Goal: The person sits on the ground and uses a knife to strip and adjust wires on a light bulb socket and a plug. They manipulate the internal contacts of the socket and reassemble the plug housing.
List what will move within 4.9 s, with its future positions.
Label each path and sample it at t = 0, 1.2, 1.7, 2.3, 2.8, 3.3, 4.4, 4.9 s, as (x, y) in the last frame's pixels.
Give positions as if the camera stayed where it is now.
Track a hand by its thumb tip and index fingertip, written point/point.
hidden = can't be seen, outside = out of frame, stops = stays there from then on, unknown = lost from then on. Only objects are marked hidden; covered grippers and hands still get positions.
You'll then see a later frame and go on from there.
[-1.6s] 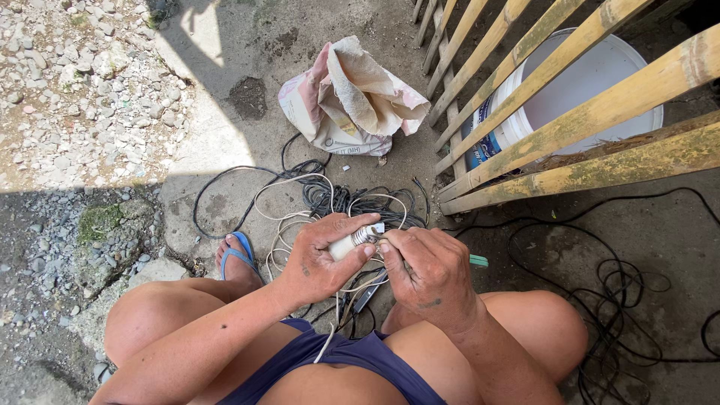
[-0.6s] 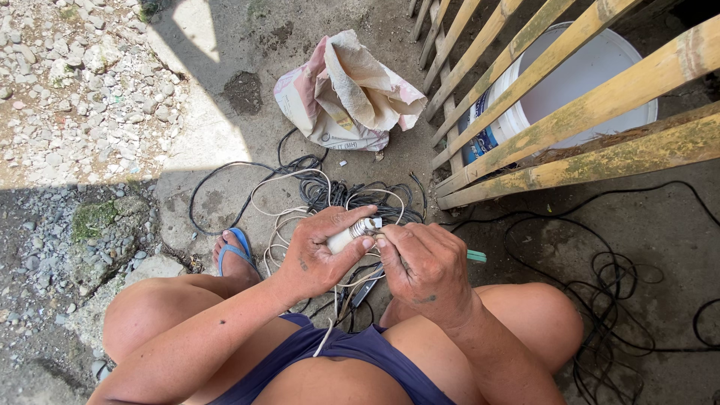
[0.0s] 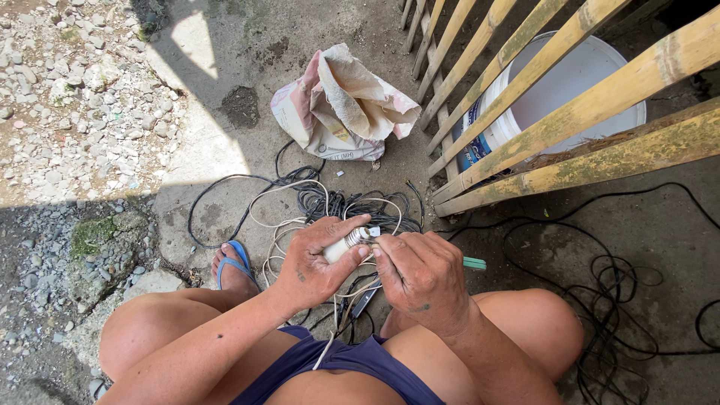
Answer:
white LED light bulb: (341, 247) (342, 248) (343, 247) (344, 247) (343, 248) (343, 249) (336, 246) (355, 258)
left hand: (365, 252)/(368, 219) (364, 251)/(367, 219) (365, 253)/(368, 218) (368, 253)/(367, 216) (363, 252)/(369, 221) (365, 254)/(369, 220) (359, 254)/(359, 245) (360, 254)/(377, 229)

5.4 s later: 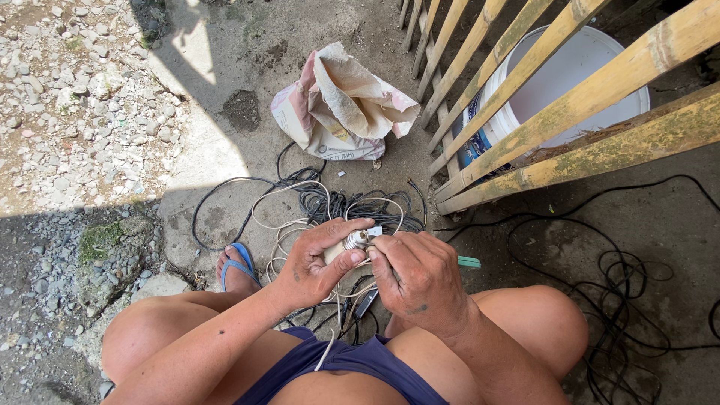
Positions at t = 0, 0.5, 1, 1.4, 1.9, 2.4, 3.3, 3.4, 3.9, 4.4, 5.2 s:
left hand: (363, 260)/(370, 224) (361, 260)/(368, 226) (362, 257)/(367, 223) (361, 263)/(362, 230) (352, 258)/(363, 226) (353, 251)/(361, 220) (354, 248)/(361, 218) (354, 247)/(361, 217) (359, 250)/(362, 217) stops

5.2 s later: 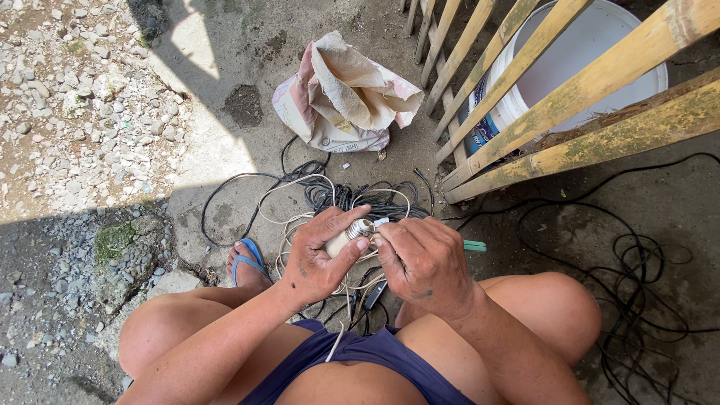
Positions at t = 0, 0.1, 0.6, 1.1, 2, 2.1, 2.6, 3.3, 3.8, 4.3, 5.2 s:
white LED light bulb: (343, 240) (345, 238) (344, 239) (342, 239) (358, 245) (357, 242) stops
green-handled knife: (470, 245) (468, 247) (469, 248) (470, 248) (472, 247) (472, 247) (472, 249) (472, 244) (474, 243) (472, 245) (413, 253)
left hand: (367, 244)/(367, 208) (367, 245)/(368, 209) (367, 244)/(367, 209) (367, 245)/(366, 209) (360, 241)/(377, 215) (362, 240)/(375, 213) (367, 242)/(371, 211) (364, 241)/(374, 213) (364, 241)/(374, 215) (365, 242)/(373, 215) (374, 246)/(371, 223)
right hand: (381, 241)/(383, 230) (379, 244)/(380, 233) (380, 239)/(383, 229) (382, 240)/(384, 231) (381, 238)/(384, 231) (381, 239)/(384, 230) (382, 239)/(384, 228) (383, 240)/(384, 228) (381, 240)/(384, 229) (381, 245)/(381, 232) (389, 194)/(383, 190)

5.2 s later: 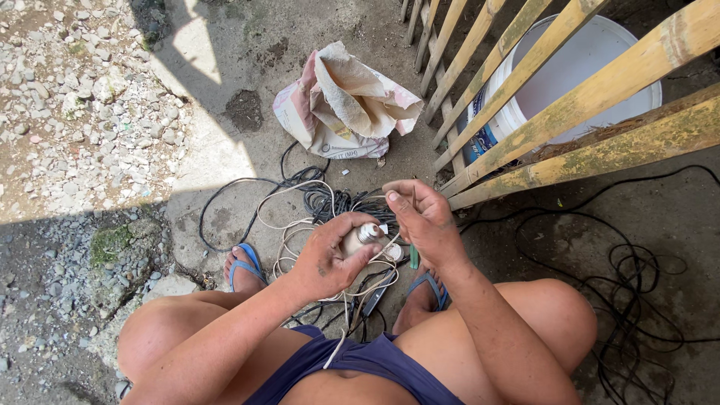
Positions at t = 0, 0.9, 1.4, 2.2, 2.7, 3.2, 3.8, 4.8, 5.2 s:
white LED light bulb: (357, 241) (394, 223) (385, 238) (346, 226) (347, 227) (346, 228) (348, 227) (354, 235) (351, 232)
green-handled knife: (414, 256) (387, 283) (377, 291) (409, 224) (471, 252) (472, 256) (467, 259) (480, 250) (437, 245)
left hand: (376, 248)/(374, 225) (341, 225)/(344, 182) (369, 245)/(380, 215) (365, 237)/(360, 208) (360, 241)/(362, 204) (361, 242)/(363, 202) (366, 240)/(359, 196) (366, 251)/(357, 204) (367, 245)/(356, 212)
right hand: (391, 197)/(385, 193) (421, 211)/(381, 227) (412, 220)/(372, 233) (407, 236)/(407, 215) (385, 248)/(374, 223) (384, 248)/(372, 222) (383, 246)/(374, 220) (392, 246)/(391, 237) (407, 225)/(406, 213)

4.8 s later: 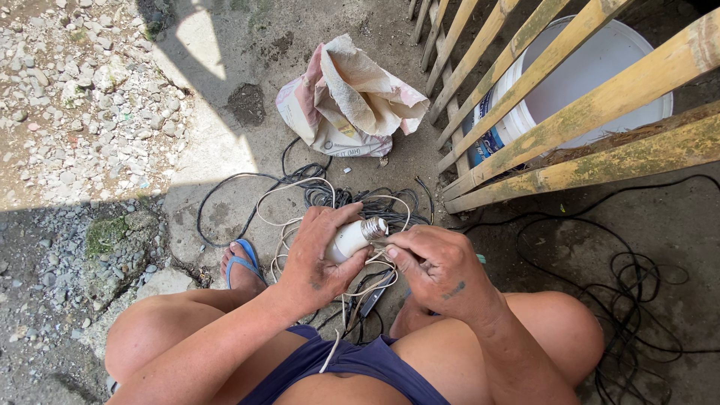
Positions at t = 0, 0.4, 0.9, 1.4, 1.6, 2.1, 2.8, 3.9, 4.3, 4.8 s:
white LED light bulb: (352, 239) (349, 235) (347, 244) (351, 235) (351, 235) (350, 234) (346, 231) (345, 231) (357, 259) (372, 227)
green-handled knife: (479, 259) (437, 252) (477, 261) (477, 259) (477, 262) (481, 264) (467, 263) (468, 263) (408, 283) (414, 232)
left hand: (363, 254)/(356, 207) (365, 249)/(355, 215) (341, 224)/(367, 217) (360, 248)/(367, 219) (364, 248)/(369, 212) (364, 245)/(362, 209) (363, 246)/(353, 207) (361, 247)/(357, 213) (357, 233)/(368, 254) (354, 246)/(346, 184)
right hand: (390, 251)/(389, 241) (406, 230)/(406, 218) (393, 236)/(395, 223) (386, 244)/(387, 232) (386, 244)/(388, 232) (387, 246)/(388, 233) (376, 251)/(376, 229) (378, 249)/(375, 229) (377, 240)/(363, 230) (385, 224)/(395, 215)

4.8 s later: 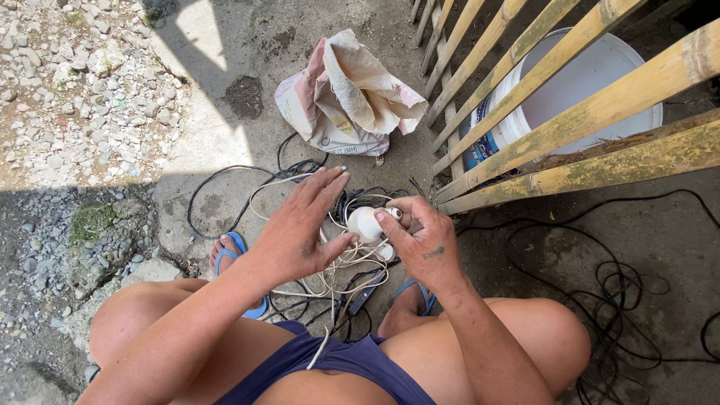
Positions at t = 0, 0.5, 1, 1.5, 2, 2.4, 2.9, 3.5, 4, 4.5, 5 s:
white LED light bulb: (370, 222) (355, 255) (355, 252) (353, 235) (356, 235) (364, 242) (347, 218) (364, 229) (377, 234) (385, 229) (355, 219)
green-handled knife: (412, 227) (400, 282) (392, 274) (422, 268) (414, 243) (391, 289) (403, 280) (386, 253) (373, 307) (375, 314) (385, 261)
left hand: (352, 240)/(345, 178) (368, 267)/(378, 256) (381, 270)/(382, 241) (372, 252)/(376, 217) (362, 253)/(373, 221) (365, 257)/(378, 220) (362, 227)/(361, 192) (337, 202)/(362, 198) (344, 205)/(368, 202) (359, 224)/(369, 191) (365, 233)/(368, 201)
right hand: (383, 219)/(393, 210) (390, 232)/(381, 234) (377, 238)/(380, 241) (434, 208)/(404, 203) (385, 247)/(386, 234) (380, 218)/(386, 235) (409, 200)/(401, 208) (352, 245)/(371, 208) (401, 217)/(360, 240) (409, 208)/(367, 243) (424, 197)/(406, 199)

